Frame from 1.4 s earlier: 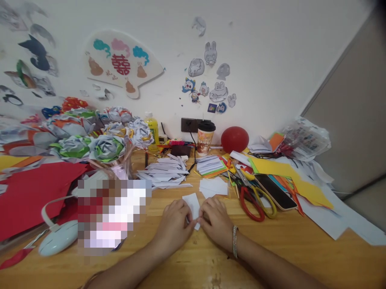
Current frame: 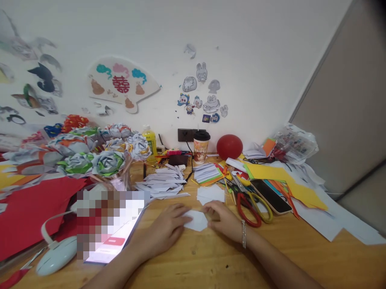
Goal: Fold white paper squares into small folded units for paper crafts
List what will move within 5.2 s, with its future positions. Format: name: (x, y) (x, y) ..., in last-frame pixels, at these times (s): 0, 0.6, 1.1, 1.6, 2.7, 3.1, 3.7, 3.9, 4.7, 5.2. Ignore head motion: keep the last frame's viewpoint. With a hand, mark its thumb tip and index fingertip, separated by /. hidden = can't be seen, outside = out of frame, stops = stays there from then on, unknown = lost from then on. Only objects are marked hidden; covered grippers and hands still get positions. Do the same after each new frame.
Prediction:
white folded paper square: (195, 220) (194, 220) (192, 228) (193, 227) (194, 222) (194, 223) (195, 223) (194, 223) (195, 220) (195, 218)
left hand: (179, 226)/(194, 219) (181, 226)/(194, 227) (192, 240)/(194, 247) (191, 241)/(197, 246) (191, 229)/(192, 232) (192, 228)/(192, 231) (191, 229)/(192, 231) (191, 230)/(192, 231) (182, 222)/(188, 223) (184, 224)/(188, 228)
right hand: (211, 223)/(203, 212) (197, 226)/(198, 232) (198, 236)/(195, 239) (196, 247)/(197, 247) (197, 233)/(197, 231) (196, 231)/(197, 229) (198, 231)/(200, 232) (200, 230)/(200, 231) (204, 226)/(201, 220) (203, 223)/(205, 230)

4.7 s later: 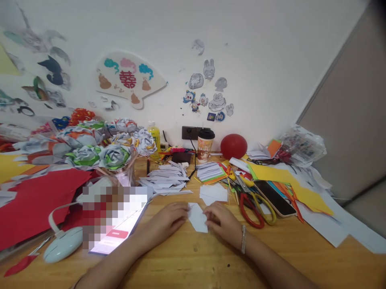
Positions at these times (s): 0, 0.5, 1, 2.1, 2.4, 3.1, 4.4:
left hand: (184, 218)/(190, 220) (186, 220)/(190, 225) (184, 215)/(189, 218) (184, 214)/(188, 215) (182, 222)/(190, 218) (194, 239)/(193, 212) (184, 234)/(188, 232)
right hand: (207, 223)/(203, 218) (206, 221)/(207, 228) (207, 218)/(206, 221) (205, 212)/(207, 217) (205, 212)/(208, 214) (195, 236)/(192, 230) (207, 224)/(207, 223)

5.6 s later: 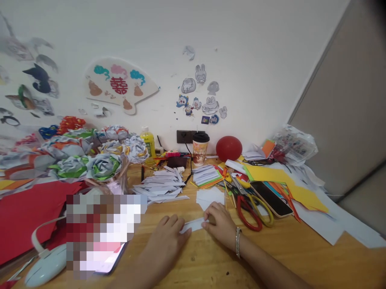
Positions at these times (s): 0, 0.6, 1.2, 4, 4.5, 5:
white folded paper square: (194, 225) (193, 226) (192, 227) hidden (194, 182) hidden
left hand: (185, 235)/(190, 234) (183, 235)/(189, 236) (184, 227)/(184, 235) (202, 254)/(198, 257) (199, 246)/(193, 244) (198, 237)/(192, 243)
right hand: (205, 224)/(205, 221) (202, 225)/(200, 224) (199, 225)/(201, 228) unknown

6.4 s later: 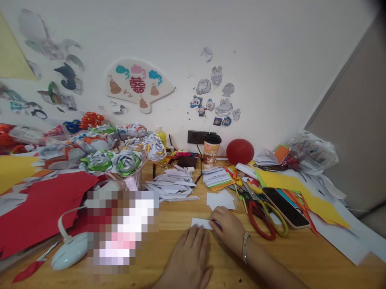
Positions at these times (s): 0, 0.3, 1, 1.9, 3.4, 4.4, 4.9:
white folded paper square: (202, 224) (202, 224) (206, 225) (197, 233) (199, 222) stops
left hand: (212, 267)/(210, 237) (213, 268)/(209, 237) (210, 268)/(208, 237) (201, 238)/(208, 233) (198, 232)/(199, 239) (195, 232)/(196, 235) (196, 233)/(196, 234)
right hand: (211, 221)/(210, 225) (211, 220)/(210, 224) (214, 225)/(213, 217) (209, 237)/(209, 243) (204, 234)/(204, 235) (202, 240)/(204, 230) (207, 229)/(207, 226)

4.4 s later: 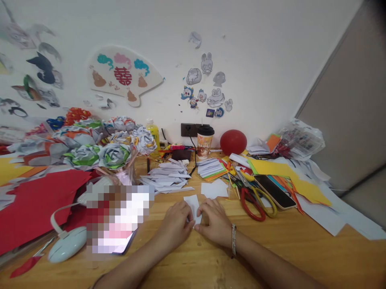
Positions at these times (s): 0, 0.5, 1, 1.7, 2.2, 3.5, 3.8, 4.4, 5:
left hand: (190, 220)/(191, 222) (191, 221)/(191, 222) (178, 209)/(188, 193) (190, 217)/(199, 215) (192, 225)/(195, 227) (193, 218)/(194, 223) (195, 218)/(193, 221) (194, 217)/(193, 221) (193, 217)/(190, 212)
right hand: (197, 227)/(198, 217) (202, 216)/(201, 214) (210, 220)/(201, 208) (201, 214)/(202, 219) (205, 214)/(202, 218) (202, 218)/(202, 219) (201, 217)/(202, 219) (199, 227)/(202, 213) (199, 225)/(202, 212)

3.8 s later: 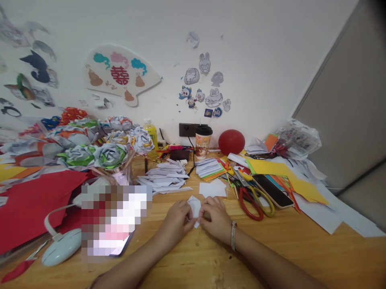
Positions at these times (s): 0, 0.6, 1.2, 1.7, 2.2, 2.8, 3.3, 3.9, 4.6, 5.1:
left hand: (193, 218)/(191, 221) (192, 218)/(191, 221) (191, 218)/(188, 212) (184, 210)/(187, 211) (182, 211)/(184, 218) (185, 206)/(185, 211) (181, 208)/(182, 204) (185, 224)/(194, 210) (187, 225)/(199, 210) (178, 219)/(194, 208)
right hand: (199, 218)/(200, 219) (197, 228)/(200, 213) (197, 225)/(200, 212) (208, 213)/(205, 208) (203, 213)/(205, 211) (204, 207)/(206, 210) (205, 207)/(207, 205) (208, 207)/(206, 199) (205, 212)/(193, 204) (204, 212)/(198, 210)

